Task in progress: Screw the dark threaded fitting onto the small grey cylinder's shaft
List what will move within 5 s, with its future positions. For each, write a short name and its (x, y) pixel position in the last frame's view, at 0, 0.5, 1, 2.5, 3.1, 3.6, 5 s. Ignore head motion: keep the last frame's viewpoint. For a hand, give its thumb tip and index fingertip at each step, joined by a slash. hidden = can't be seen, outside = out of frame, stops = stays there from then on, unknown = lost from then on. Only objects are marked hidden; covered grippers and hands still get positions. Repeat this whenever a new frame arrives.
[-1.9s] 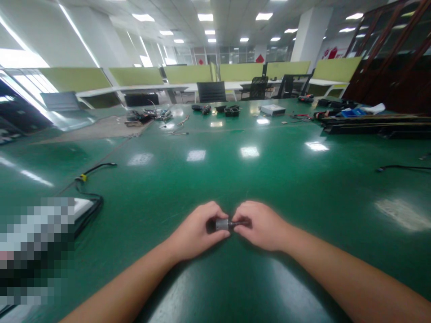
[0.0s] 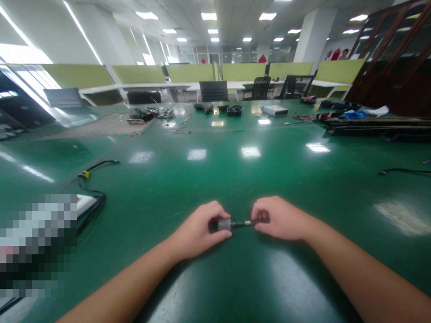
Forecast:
dark threaded fitting: (251, 223) (249, 224) (239, 223) (246, 223) (248, 222) (253, 218) (239, 222)
right hand: (259, 226)/(255, 224) (251, 228)/(249, 226) (239, 227)/(237, 225) (249, 227)/(248, 226) (251, 225)/(250, 224) (260, 219)/(256, 219) (240, 227)/(237, 224)

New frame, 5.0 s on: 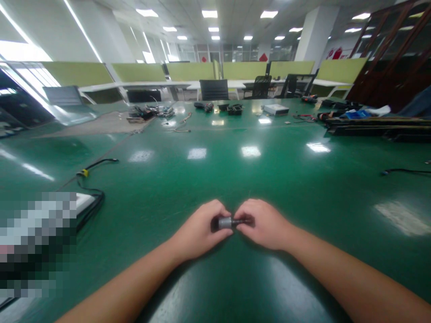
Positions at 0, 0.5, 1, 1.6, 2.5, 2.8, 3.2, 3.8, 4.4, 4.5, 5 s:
dark threaded fitting: (239, 222) (240, 222) (242, 223) (244, 223) (250, 222) (253, 221) (249, 222) (239, 223) stops
right hand: (240, 227)/(237, 224) (241, 226)/(239, 224) (243, 229)/(241, 226) (248, 227)/(247, 225) (256, 226)/(254, 224) (260, 226)/(258, 223) (251, 227)/(249, 225) (238, 228)/(236, 226) (238, 229)/(237, 227) stops

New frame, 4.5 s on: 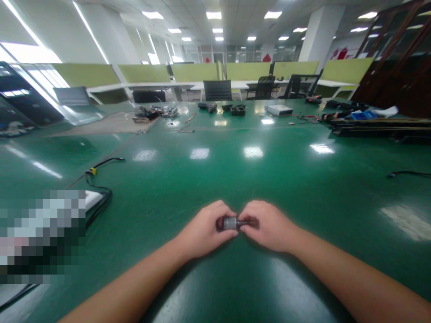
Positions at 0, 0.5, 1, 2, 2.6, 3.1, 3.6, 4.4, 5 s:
dark threaded fitting: (243, 223) (245, 224) (247, 223) (254, 221) (257, 221) (244, 221) (244, 222) (245, 222) (248, 223)
right hand: (244, 228)/(241, 226) (246, 228)/(244, 226) (247, 228)/(246, 226) (259, 226)/(256, 225) (261, 226)/(259, 225) (243, 228)/(240, 222) (244, 228)/(242, 226) (246, 228)/(245, 226) (249, 227)/(250, 227)

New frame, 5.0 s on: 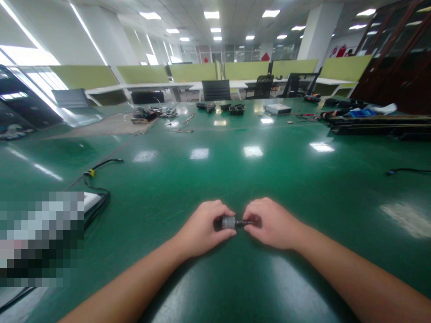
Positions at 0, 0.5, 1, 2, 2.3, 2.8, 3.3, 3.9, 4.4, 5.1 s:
dark threaded fitting: (246, 223) (249, 222) (253, 222) (241, 220) (240, 221) (242, 222) (243, 222) (245, 222) (247, 222) (255, 220)
right hand: (247, 227)/(248, 226) (253, 227)/(252, 226) (257, 227)/(255, 227) (239, 226)/(238, 225) (240, 228)/(238, 223) (241, 226)/(239, 225) (243, 227)/(241, 225) (245, 228)/(246, 227) (247, 227)/(249, 227) (259, 222)/(259, 221)

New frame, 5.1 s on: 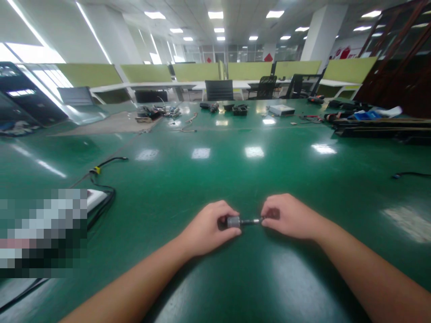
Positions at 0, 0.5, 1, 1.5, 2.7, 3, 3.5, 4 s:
dark threaded fitting: (260, 220) (249, 222) (247, 222) (249, 223) (254, 224) (256, 223) (260, 221) (261, 222)
right hand: (264, 222)/(264, 221) (250, 227)/(250, 226) (248, 227)/(245, 226) (249, 228)/(247, 226) (257, 229)/(255, 228) (259, 227)/(256, 227) (267, 224)/(263, 224) (264, 225)/(261, 223)

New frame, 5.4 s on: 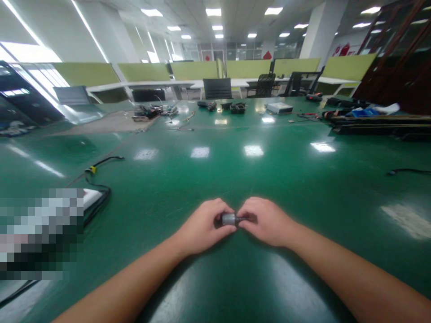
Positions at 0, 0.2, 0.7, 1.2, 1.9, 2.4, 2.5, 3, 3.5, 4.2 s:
dark threaded fitting: (241, 219) (242, 219) (243, 219) (246, 220) (250, 219) (256, 215) (256, 216) (240, 220) stops
right hand: (241, 224)/(240, 222) (242, 224)/(240, 223) (245, 225)/(244, 223) (249, 224)/(247, 222) (254, 224)/(251, 222) (262, 217)/(260, 216) (261, 219)/(259, 218) (239, 225)/(237, 223) (240, 225)/(237, 222) (243, 225)/(241, 224)

